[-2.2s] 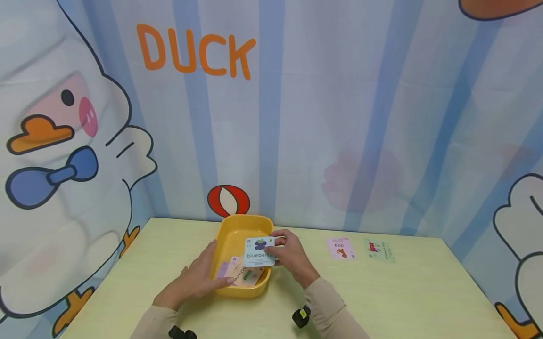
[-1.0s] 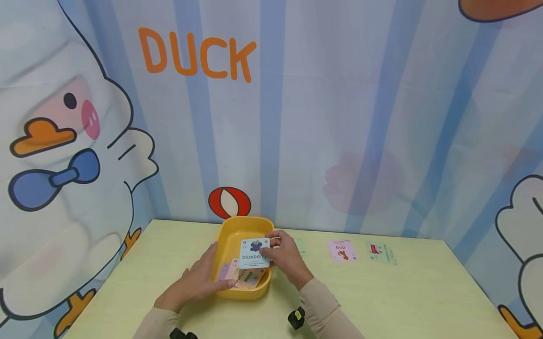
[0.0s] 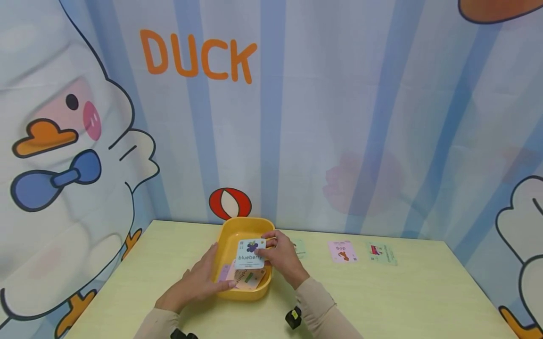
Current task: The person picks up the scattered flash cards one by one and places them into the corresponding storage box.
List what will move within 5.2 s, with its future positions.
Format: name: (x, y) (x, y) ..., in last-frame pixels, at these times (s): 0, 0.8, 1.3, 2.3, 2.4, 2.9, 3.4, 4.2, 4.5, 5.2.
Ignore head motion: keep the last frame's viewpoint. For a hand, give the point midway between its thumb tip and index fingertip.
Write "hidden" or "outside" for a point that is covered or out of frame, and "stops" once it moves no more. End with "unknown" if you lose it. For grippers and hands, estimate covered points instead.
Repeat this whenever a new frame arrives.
light blue blueberry flash card: (250, 254) (250, 255) (250, 256) (249, 257) (249, 257) (248, 259) (246, 269) stops
right hand: (260, 239) (259, 240) (258, 241) (257, 243) (257, 242) (257, 243) (256, 244) (265, 240) (270, 239) (283, 237)

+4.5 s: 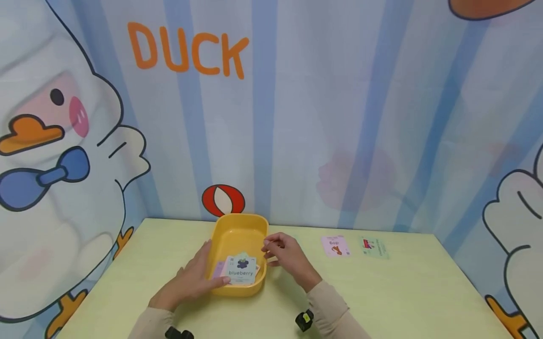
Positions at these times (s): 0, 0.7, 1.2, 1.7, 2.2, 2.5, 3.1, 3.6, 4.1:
right hand: (264, 236) (277, 233) (288, 233) (301, 233) (316, 232) (326, 231) (340, 230) (351, 228) (357, 226)

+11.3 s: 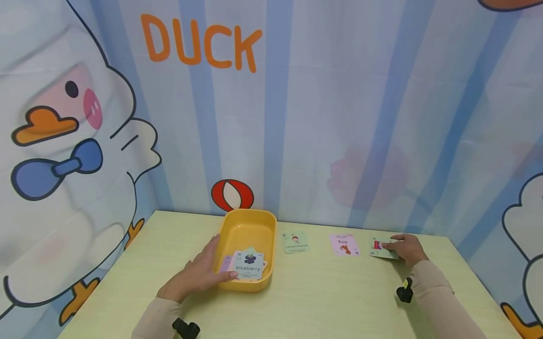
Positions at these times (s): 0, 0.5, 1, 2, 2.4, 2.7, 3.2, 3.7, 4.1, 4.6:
green flash card with pink picture: (385, 248) (384, 248) (382, 248) (375, 241) (370, 237) (364, 234) (355, 232) (344, 231) (335, 232) (324, 235)
right hand: (378, 235) (378, 235) (377, 233) (370, 226) (364, 222) (359, 219) (350, 216) (341, 216) (332, 217) (323, 218)

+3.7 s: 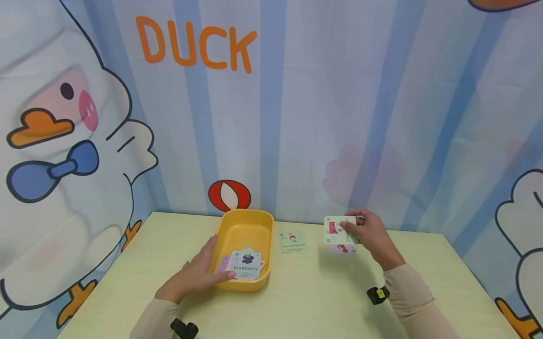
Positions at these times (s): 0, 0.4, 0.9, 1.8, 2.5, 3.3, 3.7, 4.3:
green flash card with pink picture: (341, 230) (331, 231) (321, 233) (301, 238) (288, 242) (279, 247) (275, 247) (269, 248)
right hand: (338, 215) (329, 215) (319, 217) (301, 222) (288, 226) (280, 230) (277, 231) (272, 231)

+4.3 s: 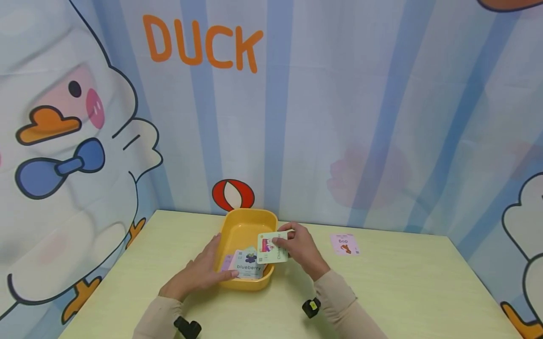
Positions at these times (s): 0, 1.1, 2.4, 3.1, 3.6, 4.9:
green flash card with pink picture: (272, 248) (263, 250) (256, 251) (254, 250) (254, 250) (247, 268)
right hand: (275, 231) (267, 233) (260, 234) stops

